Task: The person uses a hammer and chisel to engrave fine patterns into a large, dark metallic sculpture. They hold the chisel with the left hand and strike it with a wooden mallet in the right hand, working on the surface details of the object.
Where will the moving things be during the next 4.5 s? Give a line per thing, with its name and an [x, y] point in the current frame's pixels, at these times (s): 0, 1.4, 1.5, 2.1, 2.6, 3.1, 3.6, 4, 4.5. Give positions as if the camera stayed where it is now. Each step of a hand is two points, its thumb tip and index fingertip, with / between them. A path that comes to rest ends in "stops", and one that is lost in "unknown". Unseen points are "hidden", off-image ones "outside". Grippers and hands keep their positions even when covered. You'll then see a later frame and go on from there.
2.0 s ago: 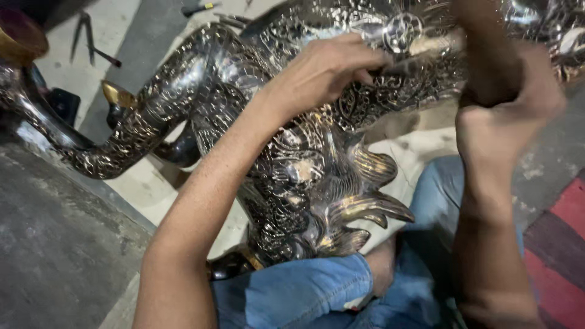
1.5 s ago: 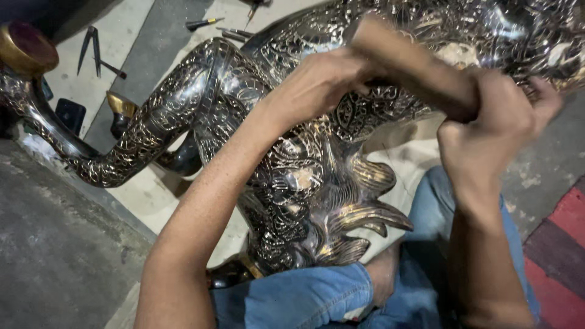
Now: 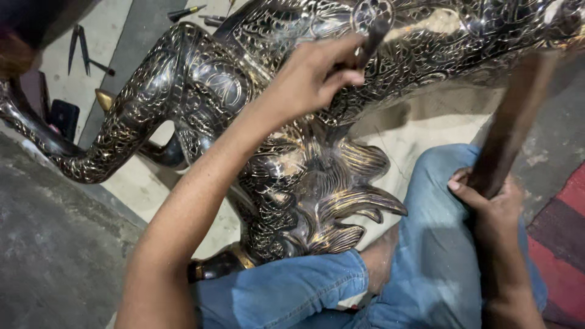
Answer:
wooden mallet stick: [512, 126] [485, 149] [457, 135] [437, 126] [449, 123] [413, 112] [478, 130] [404, 113] [439, 111]
metal chisel: [369, 46] [367, 109] [368, 111] [372, 117] [374, 117] [376, 118] [376, 120] [374, 115] [373, 103]
left hand: [367, 78]/[370, 38] [330, 108]/[362, 95] [336, 108]/[364, 97] [349, 112]/[359, 104] [346, 112]/[357, 106] [353, 109]/[365, 103] [347, 112]/[369, 106] [348, 113]/[367, 105] [340, 107]/[367, 93]
right hand: [453, 186]/[466, 175] [409, 196]/[428, 182] [404, 188]/[428, 172] [387, 158]/[422, 148] [387, 149]/[426, 134] [393, 150]/[424, 141] [400, 153]/[426, 146] [388, 152]/[416, 138] [391, 152]/[421, 148]

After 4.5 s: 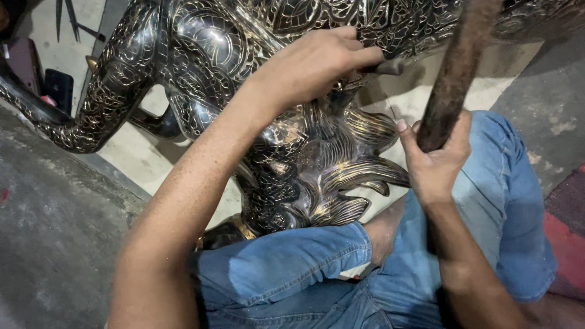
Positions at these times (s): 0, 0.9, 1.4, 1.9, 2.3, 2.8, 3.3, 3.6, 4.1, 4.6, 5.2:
wooden mallet stick: [457, 75] [406, 67] [404, 65] [430, 56] [406, 62] [454, 60] [406, 68] [430, 78] [430, 81] [458, 57] [506, 62]
metal chisel: [384, 67] hidden hidden [388, 79] [381, 83] [382, 82] [377, 82] [383, 83] [384, 83] [385, 61] [385, 69]
left hand: [347, 72]/[377, 55] [357, 74]/[381, 58] [352, 76]/[379, 58] [351, 70]/[384, 56] [354, 78]/[382, 63] [351, 71]/[381, 62] [351, 75]/[376, 62] [357, 78]/[379, 65] [348, 70]/[378, 67] [342, 69]/[376, 49] [345, 67]/[380, 52]
right hand: [401, 122]/[434, 117] [416, 113]/[442, 99] [424, 109]/[446, 99] [421, 112]/[447, 92] [415, 116]/[439, 91] [420, 110]/[448, 96] [411, 119]/[438, 94] [412, 111]/[445, 95] [413, 108]/[451, 86] [411, 112]/[442, 100] [430, 103]/[474, 77]

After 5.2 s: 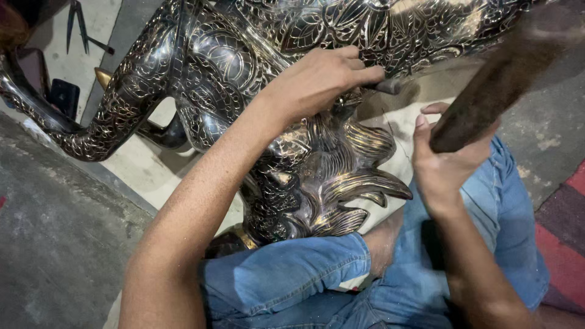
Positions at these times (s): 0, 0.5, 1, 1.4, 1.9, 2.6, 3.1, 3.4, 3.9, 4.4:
wooden mallet stick: [494, 82] [394, 86] [464, 85] [467, 87] [392, 83] [410, 82] [436, 94] [411, 83] [466, 87] [403, 80]
left hand: [344, 84]/[377, 71] [349, 78]/[371, 73] [349, 93]/[369, 80] [342, 83]/[372, 76] [352, 90]/[370, 81] [341, 86]/[384, 70] [344, 84]/[377, 71] [341, 80]/[376, 71] [351, 87]/[375, 72] [351, 76]/[380, 71]
right hand: [425, 118]/[465, 96] [420, 127]/[448, 92] [431, 120]/[463, 89] [428, 126]/[462, 89] [430, 112]/[445, 93] [418, 122]/[443, 96] [423, 118]/[453, 90] [421, 119]/[438, 97] [417, 120]/[449, 104] [425, 128]/[450, 89]

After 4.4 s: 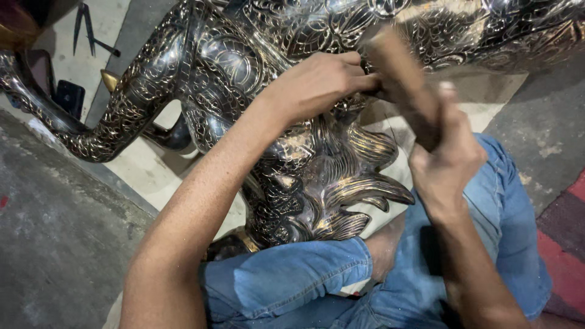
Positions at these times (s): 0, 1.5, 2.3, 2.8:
wooden mallet stick: [406, 86] [437, 82] [495, 95] [485, 96]
metal chisel: [377, 92] [383, 73] [387, 88] [387, 89]
left hand: [354, 81]/[383, 77] [357, 84]/[379, 65] [351, 83]/[383, 73] [355, 78]/[387, 72]
right hand: [427, 134]/[453, 96] [417, 132]/[447, 100] [431, 118]/[463, 104] [428, 123]/[469, 98]

